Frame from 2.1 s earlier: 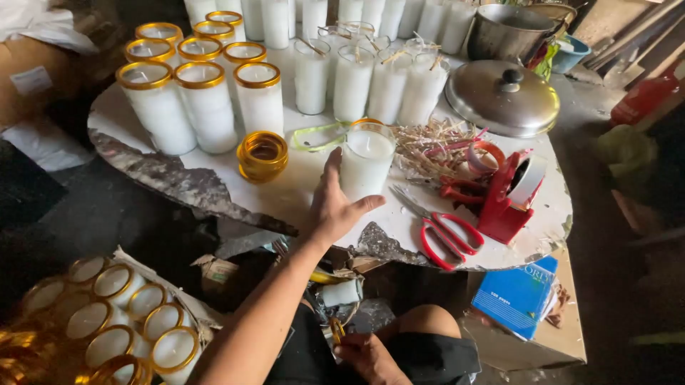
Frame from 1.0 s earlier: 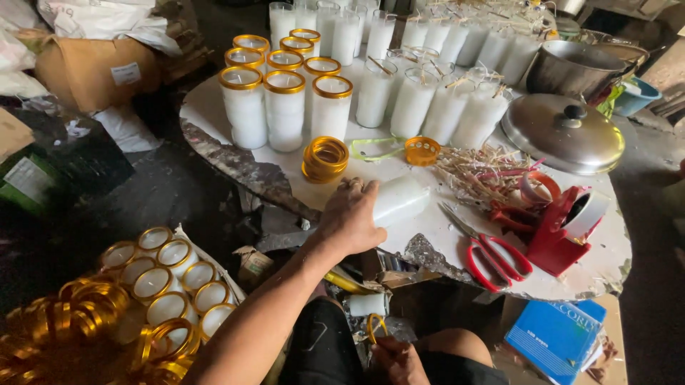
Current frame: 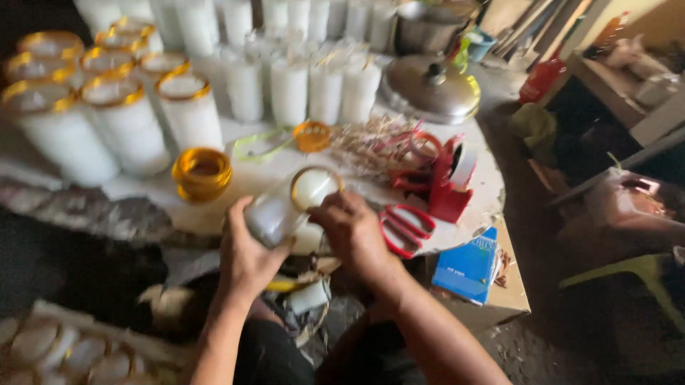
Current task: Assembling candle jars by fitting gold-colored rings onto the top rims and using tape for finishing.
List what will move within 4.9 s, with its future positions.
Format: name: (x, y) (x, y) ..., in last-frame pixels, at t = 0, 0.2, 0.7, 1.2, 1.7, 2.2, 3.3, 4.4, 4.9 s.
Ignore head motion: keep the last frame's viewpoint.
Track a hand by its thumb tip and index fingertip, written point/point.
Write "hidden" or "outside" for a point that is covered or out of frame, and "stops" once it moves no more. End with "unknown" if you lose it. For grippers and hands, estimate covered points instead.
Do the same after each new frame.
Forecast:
white candle in glass jar: (287, 209) (285, 203) (291, 201) (286, 202) (281, 203) (281, 203) (270, 229) (283, 225) (285, 224)
gold ring: (317, 189) (321, 183) (315, 185) (341, 175) (315, 158) (313, 167) (316, 203) (349, 170) (354, 169)
left hand: (293, 238)/(250, 196) (294, 233)/(254, 192) (297, 235)/(261, 201) (289, 232)/(254, 195) (289, 237)/(255, 196) (290, 236)/(254, 195) (285, 252)/(238, 229) (290, 262)/(250, 224) (304, 261)/(228, 222)
right hand: (312, 217)/(308, 216) (313, 210)/(312, 200) (319, 191)/(320, 187) (290, 233)/(285, 233) (323, 181)/(319, 179) (293, 231)/(292, 234) (351, 190)/(344, 185) (333, 185)/(331, 181) (339, 192)/(336, 182)

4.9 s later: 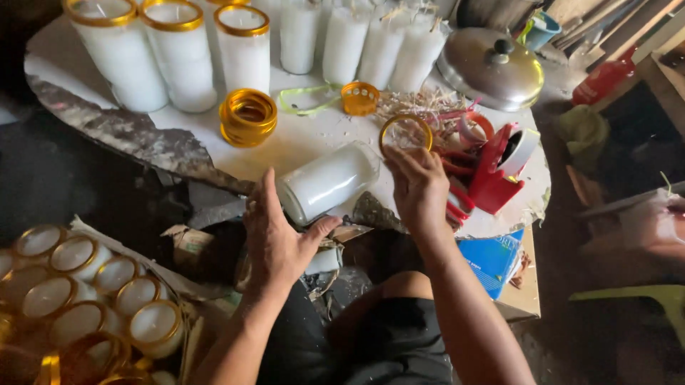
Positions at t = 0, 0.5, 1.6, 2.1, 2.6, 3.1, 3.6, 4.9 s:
white candle in glass jar: (329, 182) (323, 178) (333, 183) (327, 196) (327, 193) (336, 200) (349, 167) (385, 157)
gold ring: (406, 138) (409, 145) (319, 190) (396, 157) (407, 149) (373, 163) (438, 136) (399, 139)
left hand: (342, 222)/(273, 170) (330, 209)/(275, 174) (337, 214)/(288, 165) (330, 232)/(280, 179) (328, 229)/(288, 182) (321, 237)/(298, 199) (371, 196)/(312, 121) (403, 199)/(362, 121)
right hand: (385, 160)/(384, 149) (422, 171)/(412, 163) (322, 223)/(330, 234) (393, 184)/(378, 184) (418, 178)/(408, 185) (394, 191)/(384, 182) (415, 170)/(408, 161) (414, 161)/(409, 166)

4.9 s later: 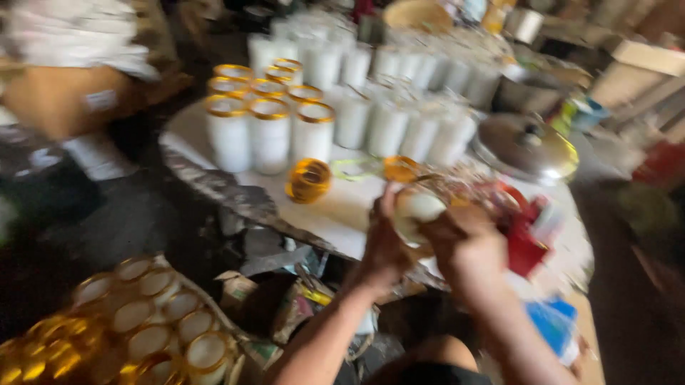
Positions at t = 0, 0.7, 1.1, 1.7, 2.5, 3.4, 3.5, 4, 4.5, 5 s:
white candle in glass jar: (417, 215) (377, 235) (352, 249) (358, 274) (352, 274) (388, 218) (396, 215) (397, 220) (398, 225) (412, 218)
gold ring: (430, 201) (479, 168) (406, 214) (376, 254) (412, 215) (455, 213) (467, 202) (405, 190) (406, 198) (415, 197)
left hand: (432, 251)/(399, 185) (390, 262)/(361, 217) (371, 286)/(322, 243) (337, 282)/(336, 275) (332, 284)/(339, 285) (397, 257)/(374, 208) (408, 253)/(383, 204) (420, 224)/(391, 165) (416, 228)/(397, 180) (435, 226)/(400, 181)
right hand: (443, 220)/(439, 224) (464, 189)/(460, 175) (417, 233)/(419, 236) (401, 252)/(397, 255) (400, 255)/(403, 252) (449, 234)/(447, 227) (459, 228)/(460, 216) (407, 209)/(402, 201) (414, 216)/(410, 212) (435, 214)/(446, 180)

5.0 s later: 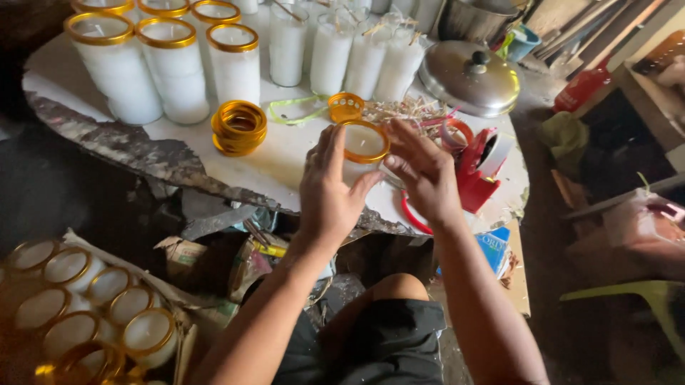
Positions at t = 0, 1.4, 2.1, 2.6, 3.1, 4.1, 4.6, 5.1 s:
white candle in glass jar: (361, 166) (355, 167) (358, 168) (358, 168) (358, 168) (358, 168) (364, 156) (350, 178)
gold ring: (362, 141) (363, 136) (363, 144) (363, 144) (363, 144) (363, 144) (366, 138) (355, 155)
strip of clear tape: hidden hidden hidden hidden (485, 261) (397, 174) (419, 192) (383, 129)
left hand: (385, 173)/(344, 124) (369, 164)/(347, 108) (503, 219)/(492, 217) (474, 172)/(490, 204) (488, 199)/(492, 208) (330, 140)/(327, 141) (390, 164)/(335, 116) (366, 204)/(361, 132)
right hand: (385, 160)/(395, 120) (374, 159)/(385, 129) (507, 177)/(520, 161) (495, 299)/(544, 304) (457, 322)/(478, 324) (463, 204)/(461, 197) (450, 222)/(453, 219) (379, 140)/(384, 146)

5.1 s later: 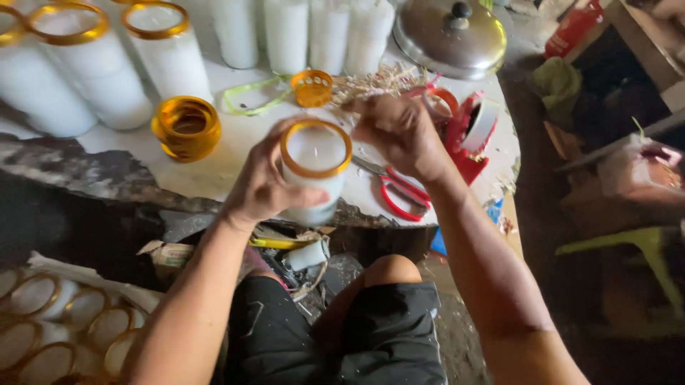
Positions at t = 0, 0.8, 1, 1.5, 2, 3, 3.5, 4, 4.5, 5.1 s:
white candle in glass jar: (315, 173) (306, 163) (305, 162) (315, 154) (320, 150) (321, 157) stops
gold ring: (316, 148) (305, 139) (304, 138) (317, 126) (319, 126) stops
strip of clear tape: (345, 113) (357, 168) (342, 139) hidden hidden hidden hidden hidden hidden hidden
strip of clear tape: hidden hidden hidden hidden hidden hidden (461, 231) (462, 232) (370, 198) (361, 167)
left hand: (335, 202)/(320, 119) (327, 181)/(286, 104) (326, 184)/(291, 105) (298, 170)/(287, 80) (343, 166)/(301, 94) (456, 145)/(477, 179) (478, 170)/(481, 176) (472, 171)/(476, 175) (306, 176)/(302, 170) (297, 108)/(284, 111)
right hand: (343, 127)/(348, 134) (378, 176)/(382, 175) (351, 135)/(363, 125) (351, 125)/(353, 108) (349, 122)/(337, 95) (506, 161)/(537, 141) (441, 290)/(463, 293) (446, 290)/(459, 282) (444, 225)/(452, 219) (417, 208)/(421, 207)

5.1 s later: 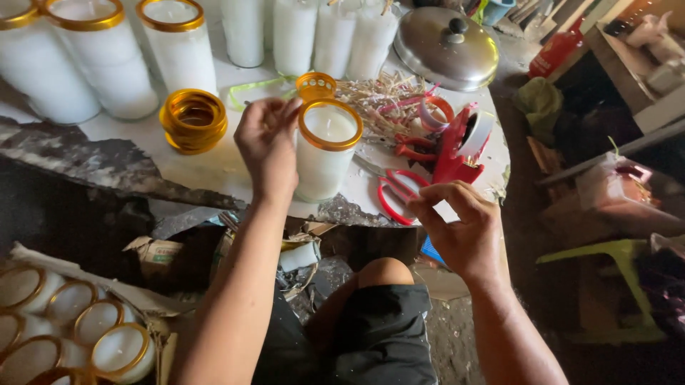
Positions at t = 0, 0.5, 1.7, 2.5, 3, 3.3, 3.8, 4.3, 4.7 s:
white candle in glass jar: (325, 152) (331, 144) (310, 161) (307, 146) (308, 157) (303, 147) (295, 133) (281, 116) (285, 123)
gold ring: (330, 124) (333, 121) (312, 134) (307, 122) (311, 128) (307, 116) (296, 107) (279, 87) (285, 95)
strip of clear tape: (364, 158) (381, 185) (344, 142) hidden hidden hidden hidden hidden hidden
left hand: (303, 100)/(290, 102) (358, 163)/(316, 89) (320, 179)/(339, 121) (331, 161)/(296, 87) (322, 170)/(310, 94) (297, 147)/(276, 93) (301, 165)/(273, 120) (274, 138)/(254, 109) (284, 150)/(263, 118)
right hand: (416, 199)/(420, 197) (396, 220)/(404, 225) (351, 141)/(362, 138) (339, 108)/(323, 93) (327, 99)/(318, 99) (359, 131)/(347, 114) (300, 271)/(295, 265) (302, 305)/(302, 295) (303, 306)/(303, 298)

